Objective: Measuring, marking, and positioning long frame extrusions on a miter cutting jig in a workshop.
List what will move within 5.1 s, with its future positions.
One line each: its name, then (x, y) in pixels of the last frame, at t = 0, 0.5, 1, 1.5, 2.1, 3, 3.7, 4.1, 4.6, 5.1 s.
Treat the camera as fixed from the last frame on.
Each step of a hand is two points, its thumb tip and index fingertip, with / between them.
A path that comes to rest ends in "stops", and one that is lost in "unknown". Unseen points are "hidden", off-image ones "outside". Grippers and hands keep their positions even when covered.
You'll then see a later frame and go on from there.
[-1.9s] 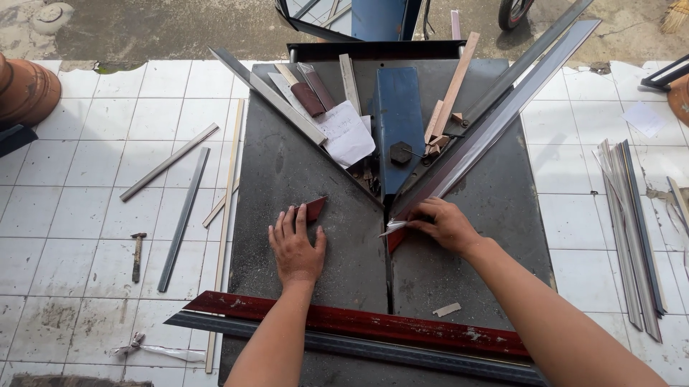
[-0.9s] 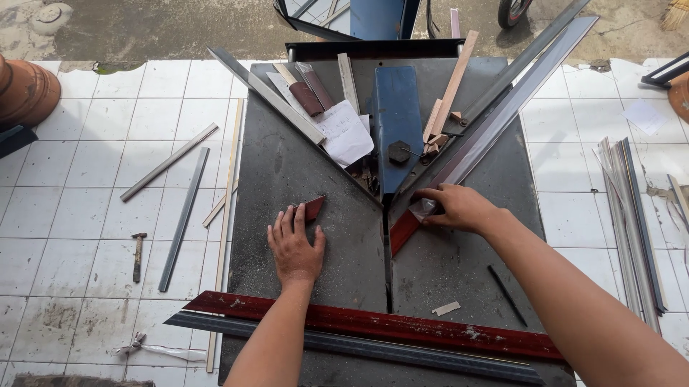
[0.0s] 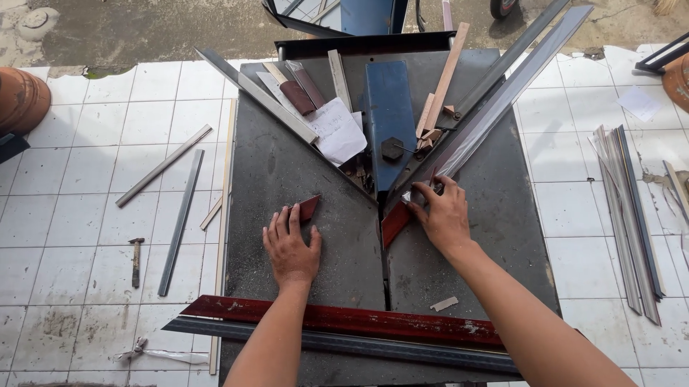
long red frame molding in plastic wrap: (484, 125) (484, 121) (482, 120) (482, 118) (478, 84) (480, 116) (482, 113) (481, 113) (481, 104) (482, 106)
small red mitered molding offcut: (305, 211) (305, 211) (305, 211) (305, 211) (303, 178) (287, 221) (283, 221) (282, 221) hidden hidden
left hand: (313, 229)/(296, 206) (314, 230)/(297, 207) (313, 229)/(296, 206) (313, 230)/(296, 207) (310, 196)/(297, 174) (321, 219)/(315, 212) (313, 216)/(308, 210) stops
right hand: (411, 204)/(418, 186) (410, 198)/(426, 172) (408, 199)/(426, 172) (410, 196)/(429, 171) (405, 166)/(424, 140) (409, 197)/(428, 170) (420, 196)/(409, 182) (417, 198)/(401, 180) (407, 194)/(417, 171) (405, 197)/(417, 173)

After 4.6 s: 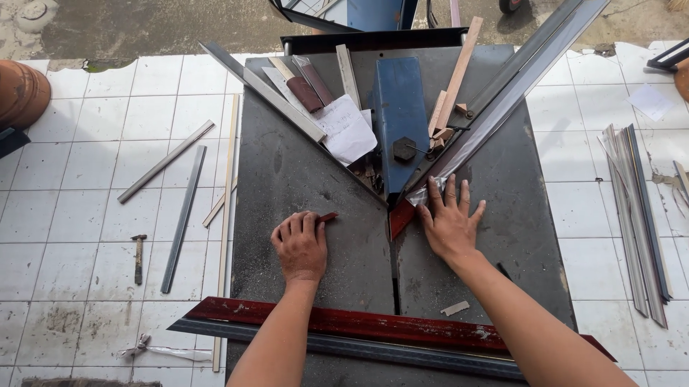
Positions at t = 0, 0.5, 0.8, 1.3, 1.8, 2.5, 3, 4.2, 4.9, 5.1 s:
long red frame molding in plastic wrap: (497, 113) (499, 114) (498, 116) (492, 80) (493, 119) (493, 123) (498, 129) (502, 120) (500, 114) (502, 112)
thin red molding sliver: (324, 217) (324, 218) (324, 219) (322, 181) (316, 217) (298, 205) stops
left hand: (322, 225)/(315, 220) (322, 225)/(315, 220) (322, 225)/(315, 221) (319, 188)/(313, 183) (357, 247)/(376, 228) (337, 246)/(334, 221) stops
right hand: (418, 204)/(429, 180) (416, 207)/(429, 182) (423, 206)/(429, 185) (419, 167)/(424, 148) (420, 204)/(425, 182) (426, 219)/(433, 198) (432, 219)/(418, 201) (423, 202)/(433, 206) (424, 200)/(432, 176) (424, 197)/(434, 174)

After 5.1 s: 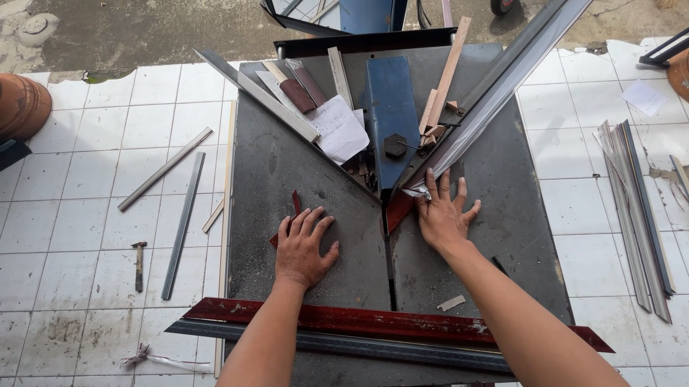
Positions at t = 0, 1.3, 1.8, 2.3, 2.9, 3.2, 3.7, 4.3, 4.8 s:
long red frame molding in plastic wrap: (492, 110) (485, 85) (488, 94) (486, 114) (490, 113) (495, 119) (494, 110) (487, 113) (492, 108)
left hand: (337, 244)/(331, 220) (333, 215)/(330, 196) (334, 227)/(332, 207) (333, 244)/(330, 221) stops
right hand: (419, 195)/(429, 173) (413, 172)/(422, 151) (415, 183)/(424, 161) (418, 187)/(409, 185) (414, 222)/(401, 196) (422, 216)/(411, 205) (426, 197)/(419, 190) (417, 199)/(423, 177) (413, 207)/(420, 183)

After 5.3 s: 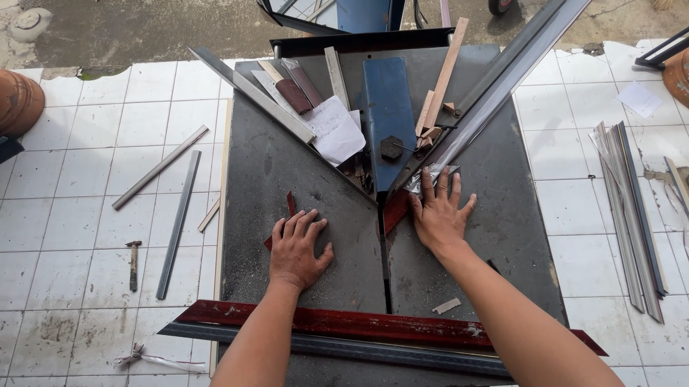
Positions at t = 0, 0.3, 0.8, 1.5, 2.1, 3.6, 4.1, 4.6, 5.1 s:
long red frame molding in plastic wrap: (488, 111) (489, 111) (487, 113) (484, 117) (485, 113) (486, 111) (485, 112) (485, 111) (479, 83)
left hand: (330, 246)/(324, 224) (330, 246)/(324, 224) (330, 246)/(324, 224) (330, 246)/(323, 225) (330, 246)/(322, 224) (330, 247)/(323, 224) (330, 247)/(323, 224) (329, 244)/(324, 224) (323, 211)/(322, 194)
right hand: (410, 194)/(422, 172) (408, 198)/(421, 176) (406, 201)/(417, 178) (407, 200)/(418, 177) (404, 201)/(419, 179) (408, 207)/(420, 182) (407, 203)/(423, 177) (407, 202)/(422, 177) (403, 173)/(418, 147)

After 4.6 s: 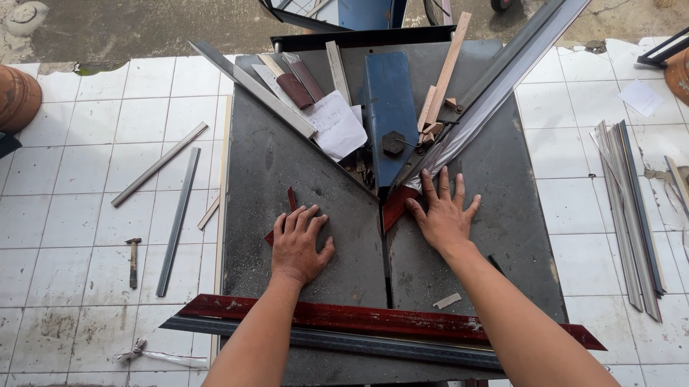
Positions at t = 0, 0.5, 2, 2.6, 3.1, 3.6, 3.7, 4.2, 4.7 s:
long red frame molding in plastic wrap: (488, 106) (481, 78) (487, 113) (489, 121) (488, 114) (487, 107) (488, 109) stops
left hand: (330, 240)/(324, 220) (324, 207)/(322, 190) (326, 241)/(321, 224) stops
right hand: (408, 198)/(424, 173) (404, 169)/(419, 143) (427, 207)/(405, 184) (417, 210)/(408, 197) (410, 197)/(414, 180) (410, 199)/(422, 175) stops

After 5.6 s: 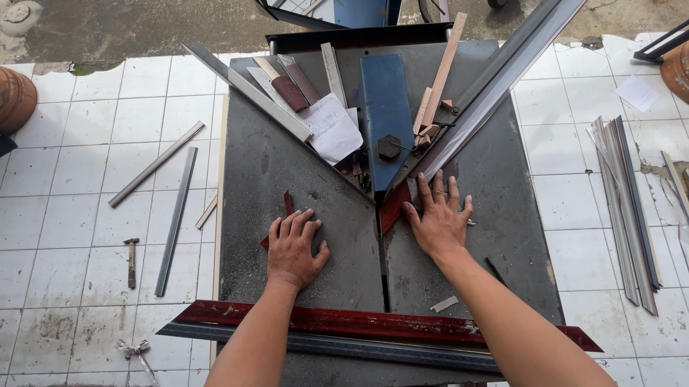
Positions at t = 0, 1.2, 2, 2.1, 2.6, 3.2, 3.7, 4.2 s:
long red frame molding in plastic wrap: (484, 108) (485, 99) (483, 95) (480, 84) (477, 54) (480, 96) (480, 94) (475, 46)
left hand: (323, 243)/(317, 226) (322, 235)/(316, 217) (323, 231)/(316, 214) (322, 219)/(315, 202) (321, 189)/(315, 172) (321, 226)/(315, 209) (321, 228)/(315, 211) (320, 181)/(314, 164)
right hand: (404, 202)/(420, 177) (404, 193)/(419, 168) (403, 190)/(418, 166) (401, 178)/(416, 154) (399, 148)/(414, 126) (402, 185)/(417, 161) (402, 186)/(418, 163) (397, 139)/(413, 118)

